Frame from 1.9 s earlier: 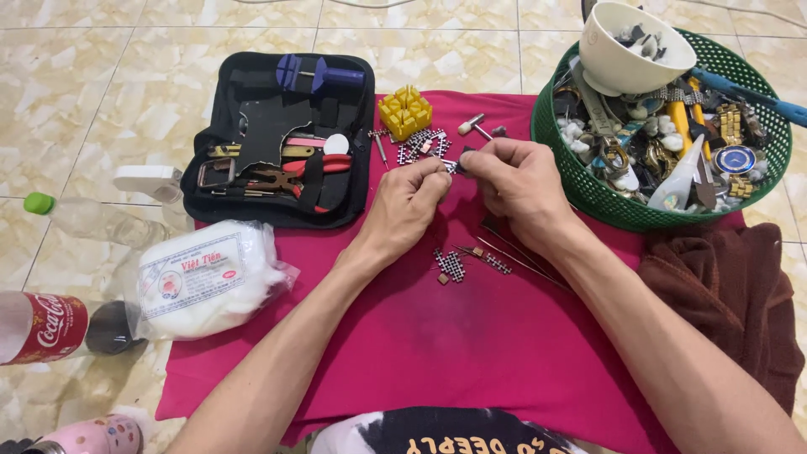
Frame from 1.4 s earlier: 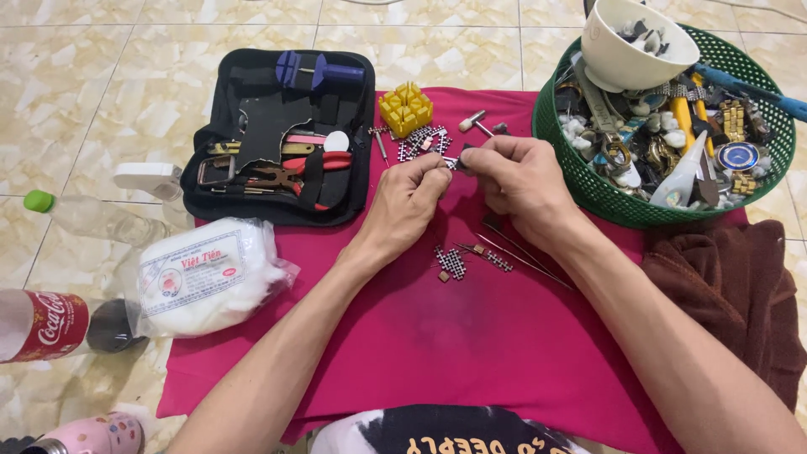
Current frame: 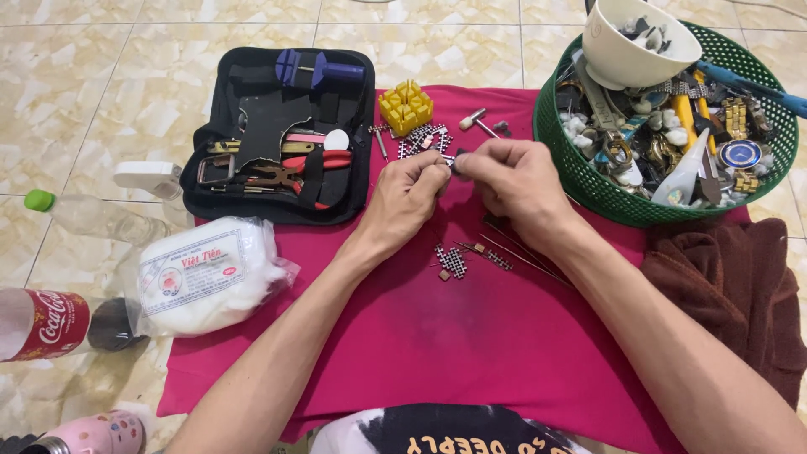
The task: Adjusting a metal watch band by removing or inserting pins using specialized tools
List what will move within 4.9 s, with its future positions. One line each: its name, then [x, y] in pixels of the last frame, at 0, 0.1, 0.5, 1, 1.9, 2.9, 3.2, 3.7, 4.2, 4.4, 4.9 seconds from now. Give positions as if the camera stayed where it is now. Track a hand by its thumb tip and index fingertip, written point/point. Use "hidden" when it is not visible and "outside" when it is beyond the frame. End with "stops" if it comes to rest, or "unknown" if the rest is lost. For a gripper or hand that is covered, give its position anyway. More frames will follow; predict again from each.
small dark gray abrasive pad: [459, 163] [465, 154] [460, 157] [460, 159] [470, 151] [473, 155] [468, 152] [462, 157] [472, 157] [472, 148] [461, 163]
right hand: [457, 164]/[462, 176] [464, 152]/[468, 167] [457, 162]/[462, 176] [458, 162]/[466, 176] [462, 154]/[471, 169] [467, 150]/[473, 164] [463, 153]/[472, 168] [458, 156]/[467, 169] [472, 154]/[481, 163] [470, 155]/[481, 145] [465, 156]/[465, 143]

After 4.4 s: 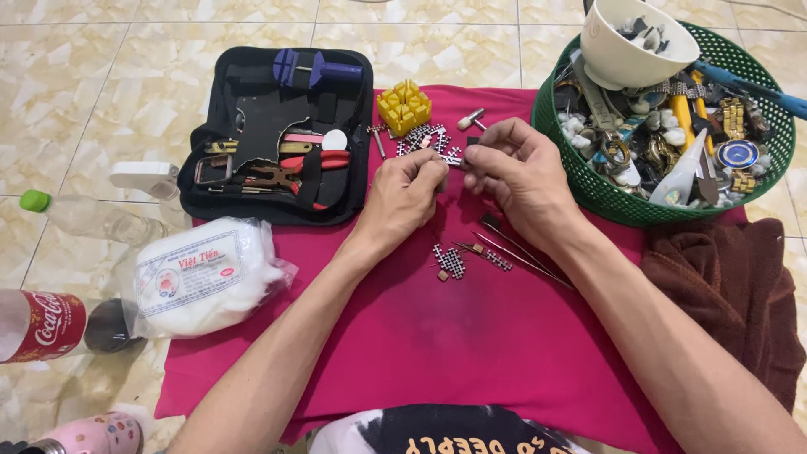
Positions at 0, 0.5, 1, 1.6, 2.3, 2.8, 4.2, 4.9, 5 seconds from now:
small dark gray abrasive pad: [470, 148] [459, 163] [465, 158] [461, 161] [457, 166] [467, 155] stops
right hand: [468, 155]/[479, 145] [464, 156]/[464, 143] [467, 153]/[469, 142] [462, 157]/[464, 147] [458, 163]/[461, 149] [468, 153]/[471, 142] [465, 155]/[469, 143] stops

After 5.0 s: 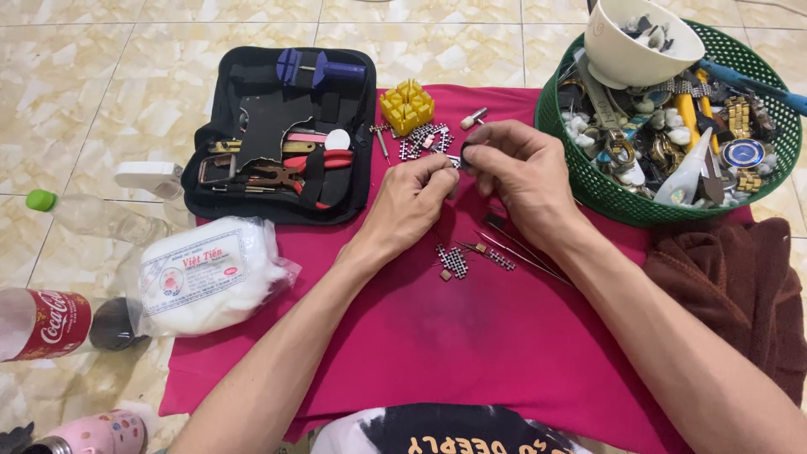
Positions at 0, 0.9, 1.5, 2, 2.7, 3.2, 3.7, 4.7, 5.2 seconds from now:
small dark gray abrasive pad: [464, 155] [458, 165] [468, 153] [468, 151] [460, 160] [470, 148] stops
right hand: [465, 156]/[467, 139] [458, 167]/[461, 152] [469, 150]/[472, 137] [467, 151]/[469, 136] [461, 163]/[465, 147] [468, 157]/[474, 138] [468, 155]/[480, 140] [470, 154]/[492, 134] [466, 154]/[488, 139]

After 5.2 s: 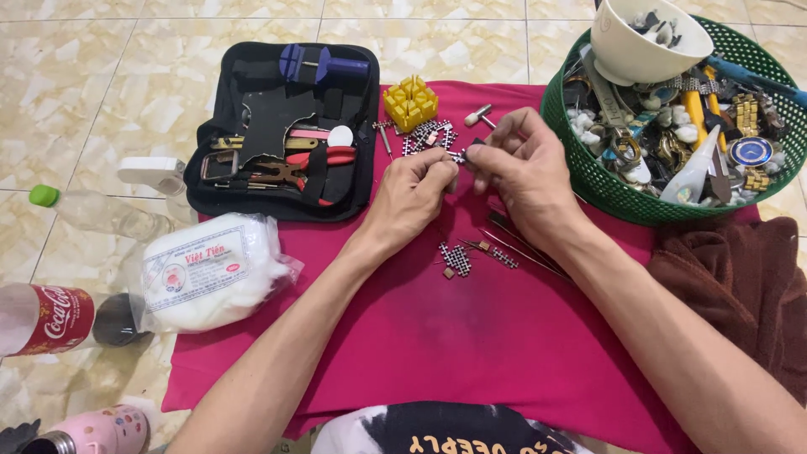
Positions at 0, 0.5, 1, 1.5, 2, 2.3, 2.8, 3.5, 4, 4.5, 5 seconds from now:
small dark gray abrasive pad: [475, 144] [477, 144] [475, 147] [474, 148] [469, 153] [479, 150] [473, 146] [476, 155] [465, 164] [466, 160] [471, 157]
right hand: [469, 151]/[492, 135] [470, 148]/[494, 138] [474, 150]/[496, 141] [468, 152]/[490, 147] [467, 155]/[489, 146] [476, 147]/[494, 141] [470, 149]/[489, 143] [476, 147]/[485, 135] [463, 162]/[460, 137] [469, 158]/[466, 141] [476, 152]/[476, 146]

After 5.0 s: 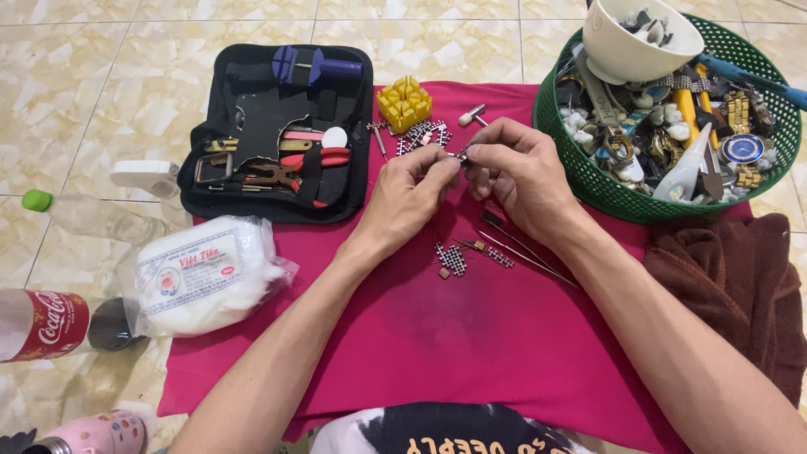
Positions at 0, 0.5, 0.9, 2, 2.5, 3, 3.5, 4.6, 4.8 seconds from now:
right hand: [470, 152]/[470, 146] [473, 150]/[471, 140] [466, 155]/[471, 134] [467, 149]/[470, 136] [464, 150]/[470, 140] [459, 160]/[464, 147] stops

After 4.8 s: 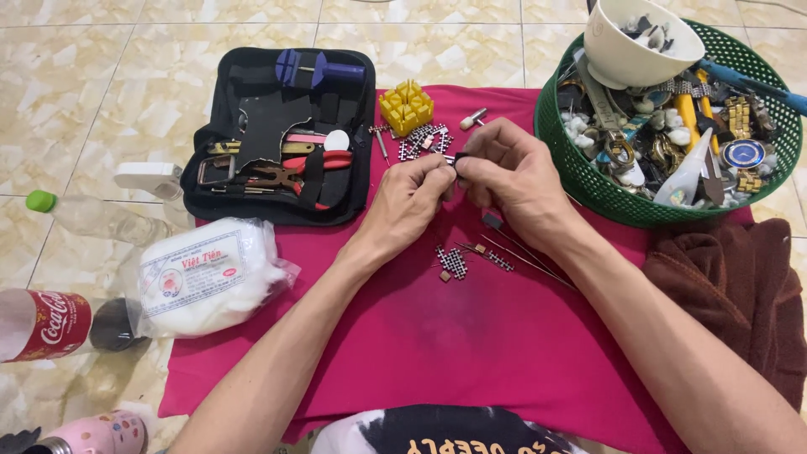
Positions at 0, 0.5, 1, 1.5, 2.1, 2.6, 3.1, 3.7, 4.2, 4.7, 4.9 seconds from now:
small dark gray abrasive pad: [459, 161] [460, 158] [468, 148] [482, 137] [472, 172] [469, 169] [473, 158] [467, 164] [467, 165] [464, 167] [467, 158]
left hand: [451, 170]/[450, 197] [451, 169]/[450, 197] [450, 167]/[450, 196] [451, 167]/[452, 193] [450, 161]/[451, 189] [436, 145]/[439, 143] [449, 153]/[449, 126] [460, 169]/[457, 137] [453, 162]/[458, 132] [459, 165]/[466, 139] [458, 168]/[466, 143]
right hand: [458, 166]/[466, 149] [459, 161]/[468, 143] [466, 150]/[474, 134] [479, 140]/[486, 126] [466, 161]/[472, 150] [464, 162]/[473, 151] [469, 153]/[477, 143] [467, 157]/[468, 149] [467, 160]/[470, 147] [466, 166]/[471, 153] [467, 159]/[473, 148]

